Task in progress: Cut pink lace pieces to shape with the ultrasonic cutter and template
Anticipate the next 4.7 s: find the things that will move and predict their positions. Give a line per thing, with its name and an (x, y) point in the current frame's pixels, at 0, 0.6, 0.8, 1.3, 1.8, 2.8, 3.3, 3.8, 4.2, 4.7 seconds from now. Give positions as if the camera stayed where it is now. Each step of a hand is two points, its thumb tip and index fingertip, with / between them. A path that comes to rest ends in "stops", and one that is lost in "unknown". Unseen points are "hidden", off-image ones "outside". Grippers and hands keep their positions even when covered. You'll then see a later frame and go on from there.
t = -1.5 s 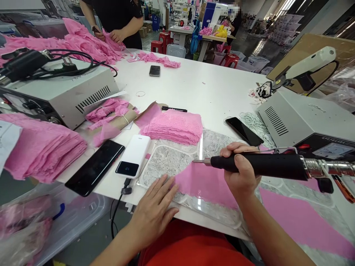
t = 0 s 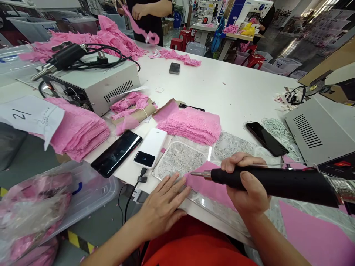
black handheld ultrasonic cutter: (286, 185) (275, 186) (273, 184) outside (344, 190) outside outside outside outside outside
left hand: (184, 209)/(191, 189) (183, 209)/(190, 190) (183, 209)/(190, 189) (185, 201)/(196, 187) (185, 200)/(198, 186) (183, 198)/(197, 186) stops
right hand: (241, 171)/(242, 167) (233, 173)/(233, 170) (230, 172)/(230, 170) (316, 177)/(316, 173) (289, 169)/(291, 167) (311, 176)/(313, 176) (352, 190)/(354, 188) (343, 187)/(347, 187) outside outside

